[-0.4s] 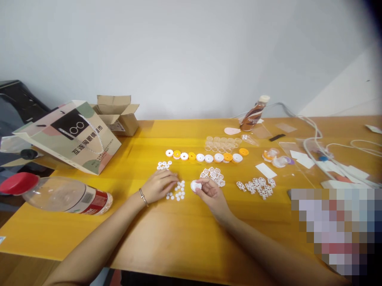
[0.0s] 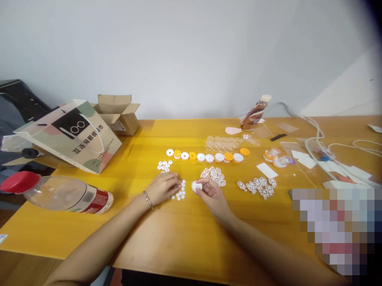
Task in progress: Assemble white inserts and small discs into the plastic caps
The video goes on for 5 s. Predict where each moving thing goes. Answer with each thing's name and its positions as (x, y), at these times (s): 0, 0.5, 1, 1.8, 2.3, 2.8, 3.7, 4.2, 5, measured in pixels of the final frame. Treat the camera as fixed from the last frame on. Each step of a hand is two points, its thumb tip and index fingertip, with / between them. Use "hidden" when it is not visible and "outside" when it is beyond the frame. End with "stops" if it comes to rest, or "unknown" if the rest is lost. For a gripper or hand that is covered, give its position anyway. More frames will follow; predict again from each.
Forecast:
white round plastic base: (196, 187) (195, 187) (193, 187) (192, 189) (190, 194) (191, 195) (191, 194) (191, 194) (192, 190)
small white disc: hidden hidden (180, 183) (183, 184) (185, 190) hidden hidden hidden hidden
left hand: (180, 188)/(180, 185) (180, 187)/(179, 185) (180, 186)/(179, 186) (183, 184)/(182, 183) (184, 192)/(189, 190) (184, 195)/(189, 193) (183, 194)/(188, 193) (184, 195)/(186, 195) (183, 193)/(189, 187)
right hand: (196, 189)/(199, 184) (195, 190)/(197, 185) (194, 191)/(196, 184) (192, 194)/(194, 185) (191, 197)/(190, 189) (191, 196)/(192, 191) (193, 194)/(193, 190) (193, 194)/(193, 193) (194, 192)/(194, 187)

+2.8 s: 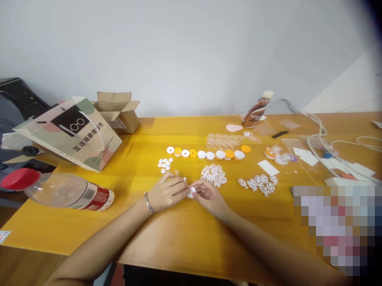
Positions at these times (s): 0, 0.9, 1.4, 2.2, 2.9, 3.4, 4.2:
white round plastic base: (192, 192) (192, 191) (192, 191) (193, 187) (194, 187) (197, 187) (198, 183)
orange round cap: (229, 153) (229, 153) (229, 153) (229, 153) (229, 153) (229, 153) (197, 159)
left hand: (185, 192)/(190, 190) (184, 191)/(189, 191) (185, 193)/(187, 192) (183, 190)/(190, 185) (189, 186)/(190, 181) (222, 161)/(223, 156) (192, 160)/(198, 151)
right hand: (192, 193)/(193, 188) (193, 192)/(194, 187) (194, 191)/(194, 190) (195, 189)/(195, 184) (194, 195)/(193, 180) (194, 195)/(198, 183) (196, 191)/(198, 179)

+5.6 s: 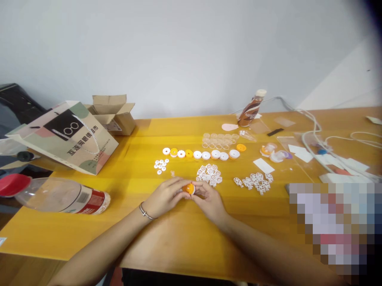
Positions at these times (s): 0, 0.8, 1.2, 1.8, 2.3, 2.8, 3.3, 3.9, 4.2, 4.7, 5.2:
orange round cap: (190, 189) (189, 193) (198, 204) stops
white openwork insert: (238, 181) (238, 181) (238, 181) (222, 169) (204, 178) (200, 179) stops
left hand: (188, 195)/(193, 182) (191, 199)/(195, 185) (198, 208)/(200, 202) (193, 187)/(198, 181) (193, 181)/(193, 180) (195, 176)/(195, 173) (196, 179)/(200, 175) (195, 177)/(201, 173) (195, 178)/(203, 174) (196, 179)/(201, 174) (198, 180)/(199, 176)
right hand: (190, 195)/(190, 186) (209, 179)/(204, 175) (239, 183)/(245, 180) (219, 171)/(224, 174) (207, 176)/(204, 176) (204, 179)/(201, 178) (201, 182)/(197, 179) (200, 184)/(196, 180) (200, 184)/(196, 181) stops

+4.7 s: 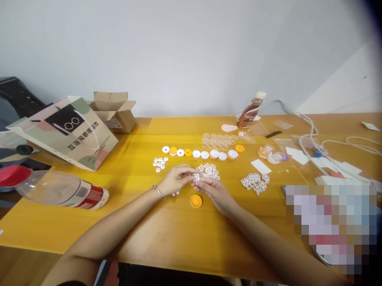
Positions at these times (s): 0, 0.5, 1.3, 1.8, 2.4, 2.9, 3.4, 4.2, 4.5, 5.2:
white openwork insert: (196, 178) (196, 179) (208, 172) (203, 176) (200, 171) (197, 175) stops
left hand: (195, 177)/(200, 172) (196, 178)/(197, 175) (195, 175)/(199, 169) (200, 187)/(201, 186) (189, 172)/(189, 170) (195, 174)/(198, 169) (194, 176)/(201, 172) (198, 177)/(199, 171) (198, 178)/(197, 174) (196, 175)/(195, 173)
right hand: (199, 182)/(194, 179) (198, 182)/(193, 182) (209, 172)/(209, 169) (207, 174)/(207, 174) (204, 176)/(205, 171) (201, 181)/(196, 175) (201, 182)/(197, 176) (201, 180)/(197, 178) (201, 181)/(197, 177) (198, 185)/(198, 182)

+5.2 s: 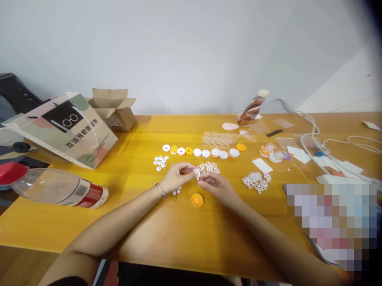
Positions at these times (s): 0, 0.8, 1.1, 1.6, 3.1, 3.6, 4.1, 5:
orange round cap: (197, 199) (197, 190) (198, 192) (198, 192) (199, 186) (198, 185) (200, 182) (202, 182)
white openwork insert: (197, 173) (196, 183) (197, 187) (196, 189) (197, 184) (195, 182) (198, 178) (200, 177)
clear plastic dome cover: hidden hidden hidden hidden (210, 136) (208, 136) (193, 163) (200, 174)
left hand: (197, 174)/(197, 171) (196, 187)/(200, 184) (198, 190)/(200, 189) (197, 190)/(198, 192) (203, 152)/(204, 147) (207, 145)/(208, 144) (189, 160)/(195, 148) (200, 179)/(203, 172)
right hand: (199, 184)/(200, 181) (200, 194)/(203, 190) (199, 194)/(202, 190) (199, 195)/(201, 190) (199, 193)/(197, 182) (198, 191)/(194, 182) (199, 187)/(195, 177) (200, 185)/(197, 182)

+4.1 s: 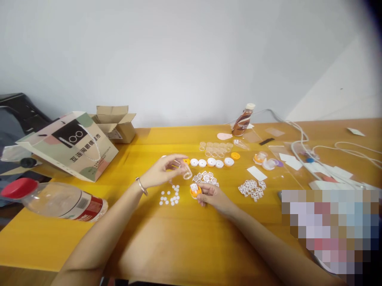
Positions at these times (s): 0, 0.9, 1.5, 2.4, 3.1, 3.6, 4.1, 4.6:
orange round cap: (196, 191) (197, 191) (198, 192) (198, 193) (198, 197) (199, 191) (257, 161) (259, 161)
clear plastic dome cover: (187, 173) (194, 184) (194, 184) (194, 188) (195, 191) (197, 189) (258, 158) (260, 158)
left hand: (184, 170)/(189, 159) (195, 188)/(198, 181) (193, 188)/(199, 184) (193, 188)/(195, 186) (199, 194)/(195, 192) (203, 195)/(201, 186) (207, 254)/(217, 230) (203, 262)/(213, 234)
right hand: (195, 196)/(192, 187) (196, 195)/(193, 192) (196, 193)/(194, 192) (195, 196)/(191, 191) (196, 202)/(193, 199) (201, 194)/(196, 188) (252, 161)/(256, 155) (255, 160)/(262, 154)

